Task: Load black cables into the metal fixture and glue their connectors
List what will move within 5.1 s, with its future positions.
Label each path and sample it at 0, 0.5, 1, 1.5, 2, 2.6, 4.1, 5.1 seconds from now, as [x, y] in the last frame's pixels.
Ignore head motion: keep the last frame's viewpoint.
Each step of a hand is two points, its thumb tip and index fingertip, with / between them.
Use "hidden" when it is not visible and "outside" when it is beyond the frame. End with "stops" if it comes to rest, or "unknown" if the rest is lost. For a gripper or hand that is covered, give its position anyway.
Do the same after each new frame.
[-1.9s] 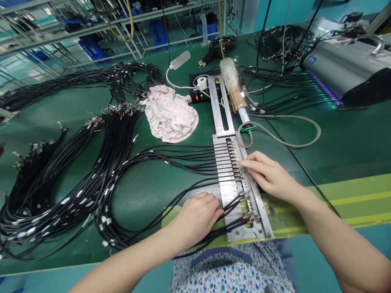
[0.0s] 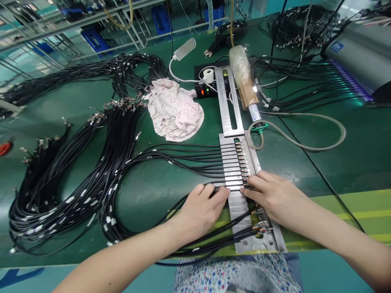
left hand: [218, 202]/[227, 194] [218, 186]/[215, 190] [217, 187]/[218, 193] [219, 183]/[217, 188] [220, 185]/[221, 194] [220, 184]/[221, 191] [216, 177]/[213, 180] [220, 178]/[228, 176]
right hand: [258, 193]/[243, 191] [269, 176]/[255, 176] [266, 182]/[252, 181] [268, 183]/[252, 182] [268, 183]/[252, 182] [268, 184]/[252, 183] [268, 176]/[249, 176] [258, 175]/[250, 177]

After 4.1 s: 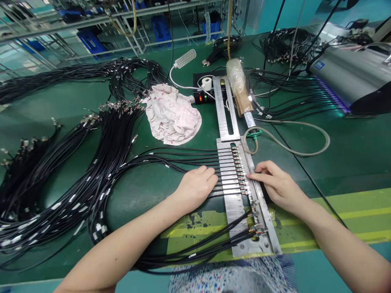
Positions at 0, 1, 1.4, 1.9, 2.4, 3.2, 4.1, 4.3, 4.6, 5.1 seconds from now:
black cable with connectors: hidden hidden hidden [232, 227] [224, 201] [229, 203] [229, 201] [222, 201] [222, 201] hidden
black cable with connectors: hidden hidden hidden hidden hidden hidden hidden [231, 231] [223, 218] [220, 208]
left hand: [213, 181]/[211, 184] [217, 181]/[225, 180] [216, 188]/[225, 180] [227, 226]/[224, 232] [219, 201]/[218, 204] [224, 208]/[220, 213] [220, 216]/[225, 208] [230, 236]/[224, 237] [218, 211]/[216, 221] [210, 202]/[206, 213]
right hand: [263, 179]/[245, 179] [254, 179]/[246, 181] [248, 183]/[238, 180] [268, 177]/[247, 172] [275, 218]/[263, 224] [272, 199]/[250, 197] [259, 199]/[239, 198] [275, 201]/[253, 193] [278, 203]/[257, 198] [277, 204]/[258, 198]

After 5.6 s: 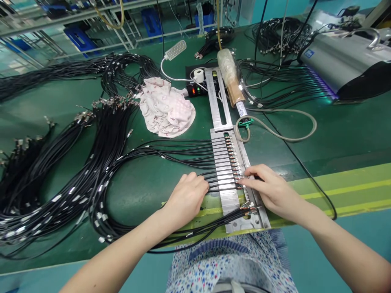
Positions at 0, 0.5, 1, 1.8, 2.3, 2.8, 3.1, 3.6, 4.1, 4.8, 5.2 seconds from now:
black cable with connectors: hidden hidden [225, 191] [224, 193] [230, 189] [234, 190] [232, 189] [226, 194] [218, 194] hidden hidden
black cable with connectors: hidden hidden hidden hidden hidden hidden hidden hidden [225, 216] [220, 199] [222, 198]
left hand: [203, 188]/[207, 191] [206, 197]/[221, 187] [215, 202]/[220, 198] [222, 196]/[221, 200] [225, 191]/[226, 197] [225, 193]/[228, 199] [227, 192]/[227, 199] [217, 206]/[224, 194] [221, 218]/[219, 214] [203, 200]/[206, 208] [201, 204]/[209, 210]
right hand: [257, 184]/[238, 183] [252, 190]/[233, 190] [260, 186]/[241, 188] [264, 189]/[248, 192] [267, 199]/[253, 202] [270, 196]/[254, 198] [264, 193]/[245, 193] [241, 198]/[236, 194] [258, 194]/[241, 193] [274, 200]/[255, 197] [273, 200]/[256, 198]

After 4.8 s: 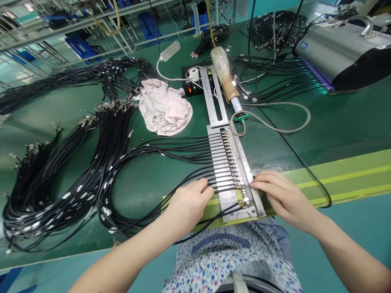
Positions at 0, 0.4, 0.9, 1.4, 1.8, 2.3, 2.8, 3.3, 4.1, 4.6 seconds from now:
black cable with connectors: hidden hidden hidden hidden [221, 203] [222, 196] [223, 196] [223, 196] hidden hidden
black cable with connectors: hidden hidden hidden hidden [224, 210] [224, 210] [224, 210] [224, 210] [220, 203] [222, 202]
left hand: [200, 193]/[204, 200] [199, 196]/[207, 202] [209, 197]/[220, 192] [213, 204]/[221, 195] [218, 206]/[219, 209] [208, 198]/[213, 204] [214, 200]/[216, 204] [214, 206]/[221, 198] [208, 209]/[214, 209] [215, 208]/[217, 211]
right hand: [268, 189]/[250, 186] [267, 189]/[251, 188] [247, 191]/[233, 190] [248, 188]/[234, 190] [262, 189]/[244, 187] [267, 190]/[248, 188] [249, 193]/[234, 195] [243, 197]/[232, 194] [276, 195]/[256, 192] [275, 196]/[255, 194]

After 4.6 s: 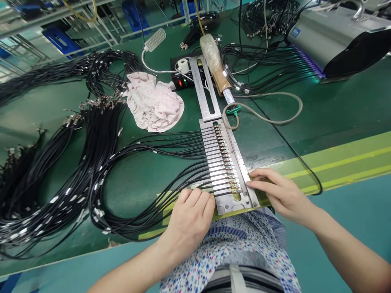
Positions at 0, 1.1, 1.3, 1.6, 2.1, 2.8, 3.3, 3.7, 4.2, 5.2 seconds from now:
left hand: [209, 202]/[212, 205] [208, 204]/[216, 197] [208, 207]/[218, 196] [206, 206]/[218, 194] [207, 201]/[218, 191] [206, 199]/[205, 206] [204, 200]/[204, 211] [207, 202]/[208, 214] [208, 203]/[216, 196] [212, 207]/[219, 192]
right hand: [269, 186]/[249, 186] [240, 198]/[229, 192] [237, 206]/[229, 197] [236, 209]/[229, 199] [270, 180]/[249, 176] [257, 185]/[242, 185] [261, 186]/[245, 186] [261, 186]/[246, 187] [243, 196]/[230, 193] [246, 191]/[226, 186]

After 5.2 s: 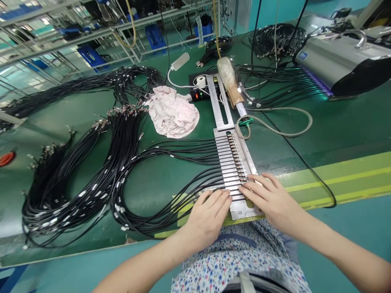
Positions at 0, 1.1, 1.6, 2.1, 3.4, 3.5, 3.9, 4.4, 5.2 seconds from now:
glue dispenser syringe: [241, 109] [241, 109] [242, 111] [306, 99] [363, 112] [361, 110] [384, 135] outside [306, 105]
plastic-wrapped cardboard tube: [230, 81] [230, 75] [231, 76] [237, 81] [232, 87] [231, 86] [230, 91] stops
left hand: [225, 212]/[232, 198] [235, 97]/[240, 94] [242, 97]/[242, 98] [265, 97]/[276, 86] [235, 105]/[245, 98] [233, 107]/[247, 97] [204, 150]/[214, 139] [177, 202]/[190, 193] [218, 145]/[223, 141]
right hand: [259, 198]/[240, 192] [262, 156]/[246, 156] [263, 153]/[247, 156] [287, 170]/[278, 152] outside/[367, 100] [384, 104]/[362, 100] outside/[381, 126] outside [279, 104]/[283, 109]

